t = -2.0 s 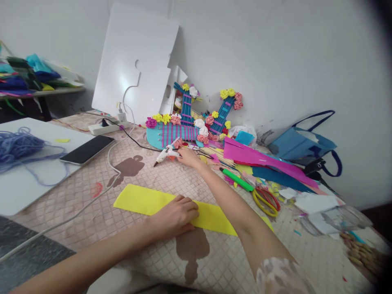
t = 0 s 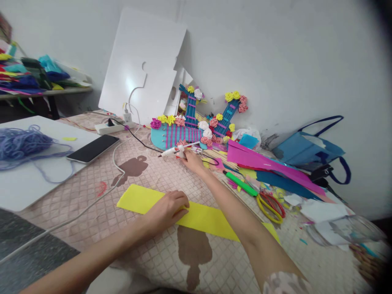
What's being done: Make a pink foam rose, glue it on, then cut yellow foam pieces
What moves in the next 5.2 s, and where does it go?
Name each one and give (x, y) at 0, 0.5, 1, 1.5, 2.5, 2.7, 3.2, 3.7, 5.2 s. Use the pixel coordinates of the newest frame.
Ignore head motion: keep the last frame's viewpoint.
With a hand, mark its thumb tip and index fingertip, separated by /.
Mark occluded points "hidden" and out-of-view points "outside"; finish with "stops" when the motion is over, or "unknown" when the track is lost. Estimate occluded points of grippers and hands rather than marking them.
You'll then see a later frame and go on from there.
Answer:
yellow foam sheet: (195, 216) (195, 216) (194, 214) (194, 217) (195, 205) (196, 207) (196, 207) (195, 211) (191, 215)
left hand: (186, 209)/(188, 211) (180, 221)/(188, 213) (184, 217)/(186, 217) (186, 196)/(183, 199) (162, 183)/(167, 174) (171, 196)/(174, 184) (186, 226)/(186, 227) (185, 252)/(186, 249) (176, 178)/(174, 179)
right hand: (182, 158)/(182, 153) (193, 164)/(192, 155) (222, 232)/(218, 217) (224, 228)/(222, 222) (238, 210)/(234, 202) (232, 247)/(227, 226) (228, 218)/(222, 213) (224, 183)/(222, 185) (263, 203)/(269, 204)

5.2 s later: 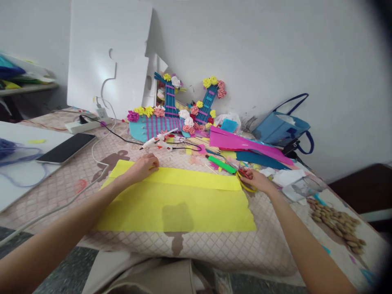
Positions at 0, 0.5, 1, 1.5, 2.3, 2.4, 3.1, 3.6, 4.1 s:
yellow foam sheet: (176, 198) (176, 191) (175, 191) (174, 191) (173, 182) stops
scissors with red and yellow handles: (243, 176) (249, 168) (242, 188) (243, 192) (257, 187) (256, 190) (267, 207) (275, 210) (264, 209)
left hand: (158, 167)/(157, 168) (152, 166)/(154, 163) (159, 218)/(173, 211) (169, 218)/(172, 215) (182, 196)/(185, 191) (183, 205)/(185, 202) (216, 185)/(216, 178) (221, 188)/(219, 187) (219, 187)/(217, 186)
right hand: (240, 178)/(246, 179) (250, 171)/(254, 169) (243, 195)/(241, 186) (246, 196)/(244, 186) (257, 193)/(257, 184) (255, 195)/(256, 185) (264, 216)/(264, 202) (273, 219)/(271, 206) (262, 217)/(259, 204)

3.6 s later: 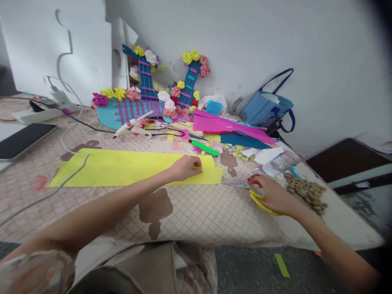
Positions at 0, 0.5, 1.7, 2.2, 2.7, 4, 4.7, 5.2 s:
scissors with red and yellow handles: (250, 187) (239, 187) (239, 189) (239, 189) (242, 189) (236, 188) stops
left hand: (201, 171)/(199, 170) (199, 170)/(198, 170) (208, 187)/(220, 185) (205, 183)/(218, 181) stops
right hand: (251, 195)/(250, 184) (241, 194)/(239, 183) (243, 196)/(240, 185) (242, 197)/(241, 186) (245, 199)/(244, 187) (239, 197)/(238, 186) stops

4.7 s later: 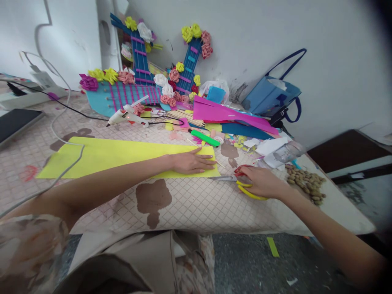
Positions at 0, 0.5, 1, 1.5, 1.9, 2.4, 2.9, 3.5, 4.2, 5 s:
scissors with red and yellow handles: (236, 179) (236, 179) (233, 179) (233, 180) (228, 180) (230, 180) (227, 179) (226, 180) (221, 180) (218, 180)
right hand: (240, 187)/(239, 176) (238, 187)/(238, 177) (235, 187)/(234, 177) (235, 189)/(236, 179) (231, 189)/(231, 177) (232, 189)/(233, 179) (229, 188)/(230, 178) (228, 188)/(231, 177) (223, 188)/(223, 177) (220, 188)/(221, 177)

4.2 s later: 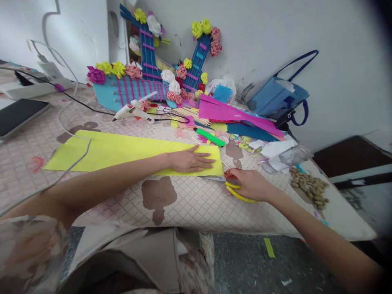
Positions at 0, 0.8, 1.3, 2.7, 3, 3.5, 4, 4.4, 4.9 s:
scissors with red and yellow handles: (225, 180) (223, 180) (223, 181) (214, 179) (212, 179) (213, 179) (207, 179) (208, 179) (201, 178)
left hand: (203, 171)/(215, 169) (192, 168)/(205, 166) (193, 169)/(205, 166) (193, 169)/(205, 165) (193, 168)/(205, 166) (189, 166)/(202, 163) (179, 167)/(193, 164) stops
right hand: (228, 189)/(227, 177) (225, 189)/(226, 177) (226, 188)/(227, 178) (216, 190)/(217, 176) (214, 188)/(215, 176) (215, 189)/(216, 176) (208, 188)/(211, 175) (209, 189)/(212, 177) (202, 188)/(205, 175)

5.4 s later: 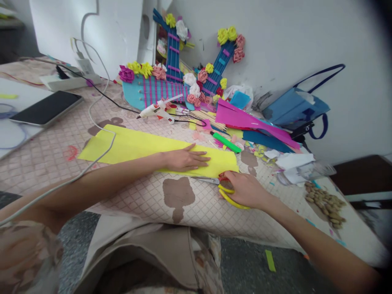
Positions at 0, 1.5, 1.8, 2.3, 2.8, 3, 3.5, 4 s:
yellow foam sheet: (168, 153) (168, 153) (168, 153) (173, 154) (184, 156) stops
scissors with red and yellow handles: (219, 182) (206, 180) (207, 180) (217, 184) (227, 186) (226, 185) (218, 183) (219, 184)
left hand: (198, 169)/(210, 167) (198, 169)/(210, 167) (198, 169)/(210, 167) (204, 170)/(214, 169) (216, 171)/(225, 169) (209, 164)/(220, 162) (194, 165)/(206, 163) (194, 165)/(206, 163)
right hand: (220, 193)/(223, 179) (207, 190)/(212, 178) (208, 189)/(213, 178) (219, 194)/(222, 181) (228, 197)/(233, 185) (226, 196)/(231, 184) (220, 193)/(224, 180) (220, 193)/(225, 181)

